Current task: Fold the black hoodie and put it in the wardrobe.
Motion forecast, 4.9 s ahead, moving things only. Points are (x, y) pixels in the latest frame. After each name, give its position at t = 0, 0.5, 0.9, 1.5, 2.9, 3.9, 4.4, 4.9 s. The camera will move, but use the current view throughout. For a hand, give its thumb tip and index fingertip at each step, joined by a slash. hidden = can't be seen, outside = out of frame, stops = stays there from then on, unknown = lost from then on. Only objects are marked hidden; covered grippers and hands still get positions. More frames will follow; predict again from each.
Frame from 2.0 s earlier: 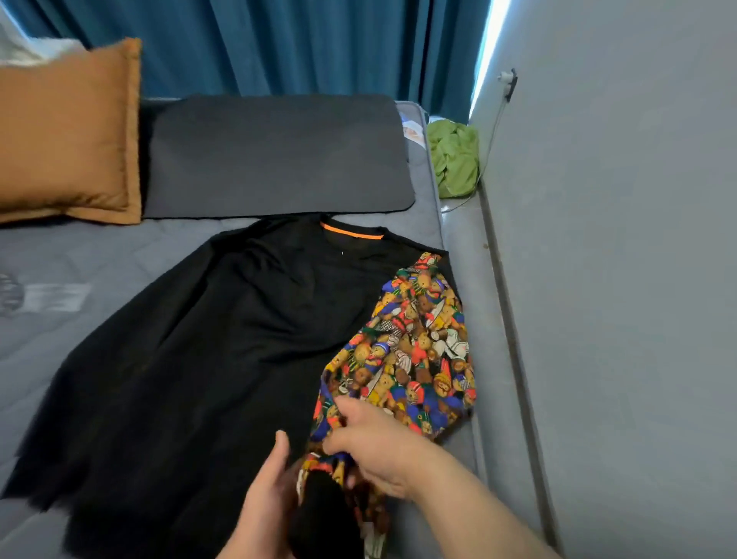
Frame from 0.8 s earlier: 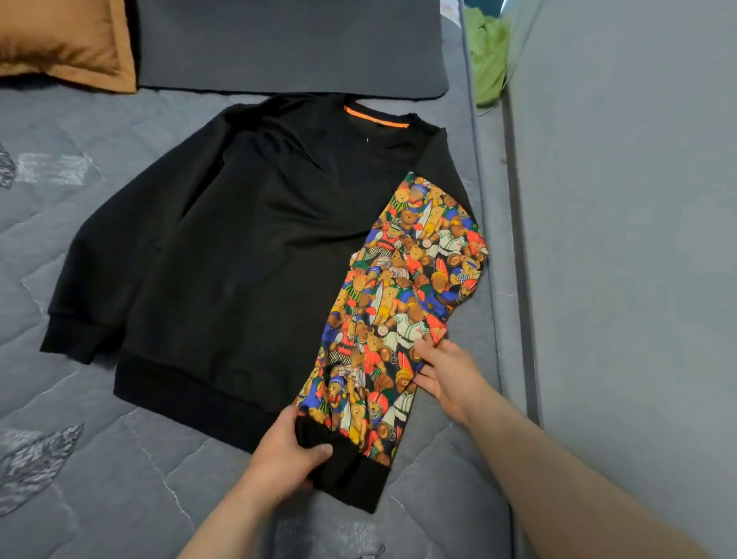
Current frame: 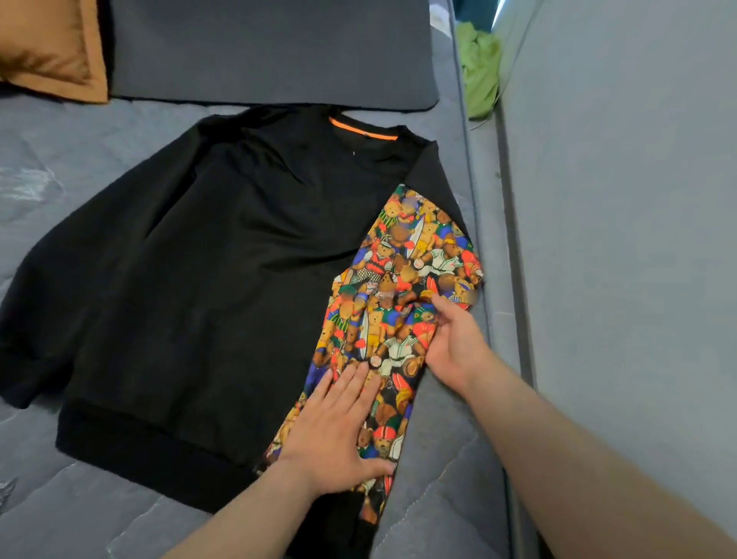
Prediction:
black sweatshirt with a colorful bear-print sleeve: (259, 300) (277, 280) (284, 264) (311, 225) (274, 265) (191, 262) (205, 227) (224, 195)
left hand: (400, 460)/(377, 370) (376, 421)/(369, 384) (398, 385)/(389, 382) (447, 237)/(445, 201) (381, 327)/(384, 276) (40, 299)/(37, 298) (25, 190)/(10, 179) (50, 217)/(18, 201)
right hand: (427, 297)/(412, 297) (470, 231)/(448, 245) (474, 279)/(461, 280) (437, 284)/(458, 259) (430, 293)/(453, 270) (69, 259)/(99, 220) (106, 282)/(139, 252) (143, 167)/(156, 123)

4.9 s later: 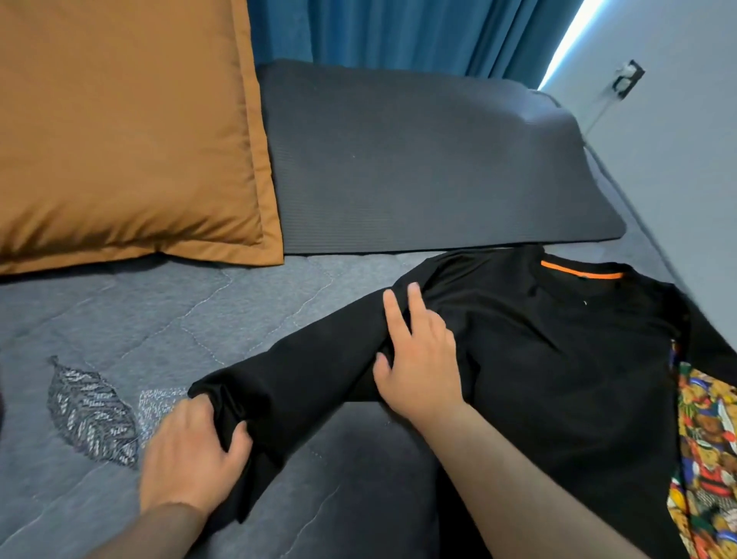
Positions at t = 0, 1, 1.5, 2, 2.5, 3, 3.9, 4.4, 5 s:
black sweatshirt with a colorful bear-print sleeve: (570, 426) (533, 398) (514, 373) (617, 428) (662, 505) (604, 515) (633, 555) (615, 528) (615, 528)
left hand: (239, 442)/(211, 437) (159, 419)/(172, 377) (96, 288)/(98, 277) (230, 133)/(257, 120) (591, 555)/(625, 558) (422, 381)/(382, 381) (468, 343)/(443, 340) (442, 385)/(433, 374) (449, 371)/(442, 363)
right hand: (378, 362)/(389, 301) (272, 352)/(263, 327) (310, 323)/(314, 295) (489, 301)/(434, 316) outside/(619, 546) outside outside outside outside

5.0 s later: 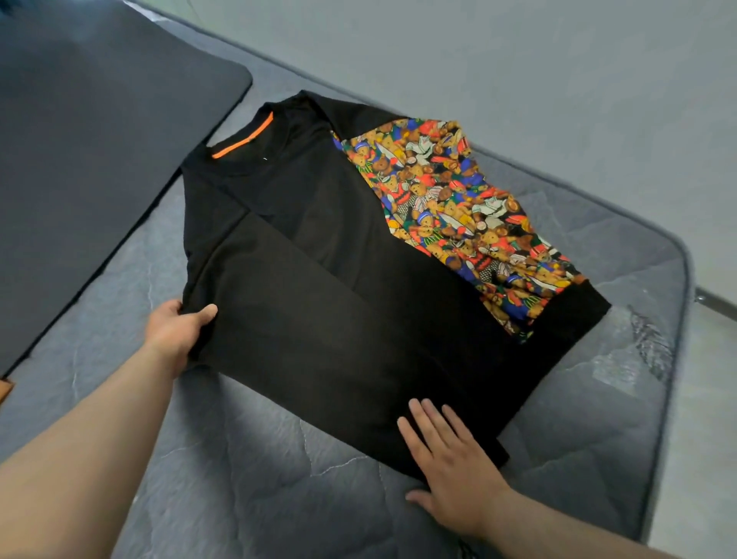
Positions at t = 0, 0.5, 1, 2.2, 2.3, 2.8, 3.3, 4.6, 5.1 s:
black sweatshirt with a colorful bear-print sleeve: (368, 277) (390, 249) (464, 221) (483, 209) (476, 214) (454, 235) (454, 262) (454, 422) (446, 342)
left hand: (218, 304)/(211, 304) (192, 231)/(208, 217) (404, 92)/(396, 82) (609, 287)/(583, 274) (599, 320)/(584, 296) (534, 395)/(506, 365) (483, 408)/(467, 392) outside (340, 314)/(342, 329)
right hand: (409, 501)/(409, 428) (493, 400)/(483, 386) (574, 279)/(571, 278) (610, 269)/(593, 269) (599, 270)/(596, 272) (601, 311)/(602, 312) (565, 340)/(555, 334) (659, 555)/(643, 532) (527, 281)/(526, 291)

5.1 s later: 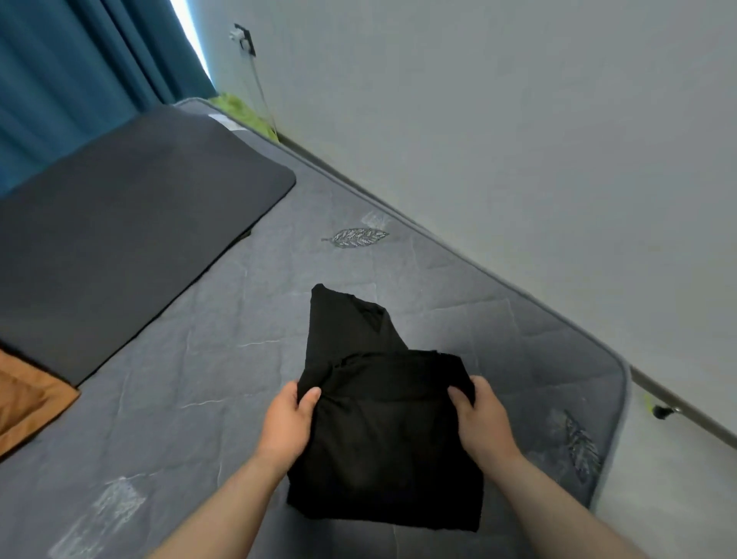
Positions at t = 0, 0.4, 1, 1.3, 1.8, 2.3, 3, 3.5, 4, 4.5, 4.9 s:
black sweatshirt with a colorful bear-print sleeve: (386, 421) (378, 391) (375, 385) (377, 392) (375, 393) (373, 342) (375, 419) (375, 375) (380, 349) stops
left hand: (315, 385)/(314, 397) (325, 324)/(313, 313) (366, 411)/(352, 369) (337, 401)/(303, 382) (326, 362)/(331, 361) (317, 326)/(317, 321) (332, 481)/(338, 444) (326, 377)/(305, 371) (373, 352)/(352, 327) (371, 357)/(353, 320) (366, 355)/(352, 321)
right hand: (452, 384)/(452, 391) (426, 325)/(438, 313) (392, 419)/(401, 381) (420, 412)/(444, 392) (419, 378)/(425, 381) (450, 349)/(437, 333) (430, 467)/(417, 457) (423, 359)/(417, 369) (425, 317)/(429, 319) (387, 348)/(392, 317) (387, 352)/(393, 319)

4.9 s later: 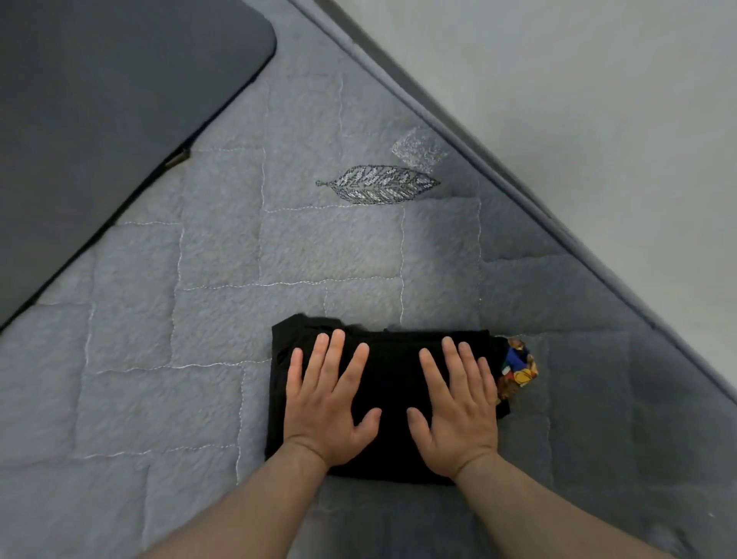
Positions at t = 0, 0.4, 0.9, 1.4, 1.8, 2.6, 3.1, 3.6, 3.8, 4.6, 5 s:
black sweatshirt with a colorful bear-print sleeve: (389, 398) (391, 396) (392, 409) (402, 435) outside hidden hidden hidden hidden hidden hidden
left hand: (375, 405)/(358, 341) (374, 401)/(355, 339) (370, 401)/(351, 339) (348, 430)/(263, 400) outside unknown
right hand: (410, 404)/(427, 346) (409, 404)/(424, 347) (388, 399)/(409, 337) (401, 447)/(395, 405) outside unknown

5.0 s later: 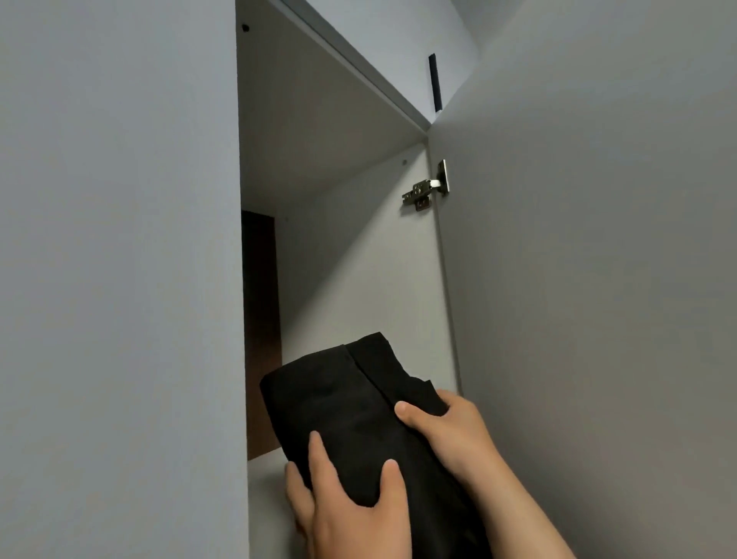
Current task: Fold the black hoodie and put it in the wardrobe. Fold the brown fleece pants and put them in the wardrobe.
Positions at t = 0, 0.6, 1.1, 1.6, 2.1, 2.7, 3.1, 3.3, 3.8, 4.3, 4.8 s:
black sweatshirt with a colorful bear-print sleeve: (368, 438) (360, 462) (321, 432) (299, 433) (312, 441) (308, 497) (308, 497) (308, 497) hidden hidden hidden
left hand: (381, 454)/(303, 432) (343, 462)/(315, 454) (303, 428)/(282, 423) (284, 417)/(269, 409) (311, 456)/(284, 444) (405, 491)/(400, 454) outside outside unknown
right hand: (397, 409)/(403, 405) (365, 439)/(355, 422) (342, 426)/(336, 417) (320, 434)/(319, 425) (342, 464)/(350, 439) (443, 472)/(429, 432) outside outside unknown

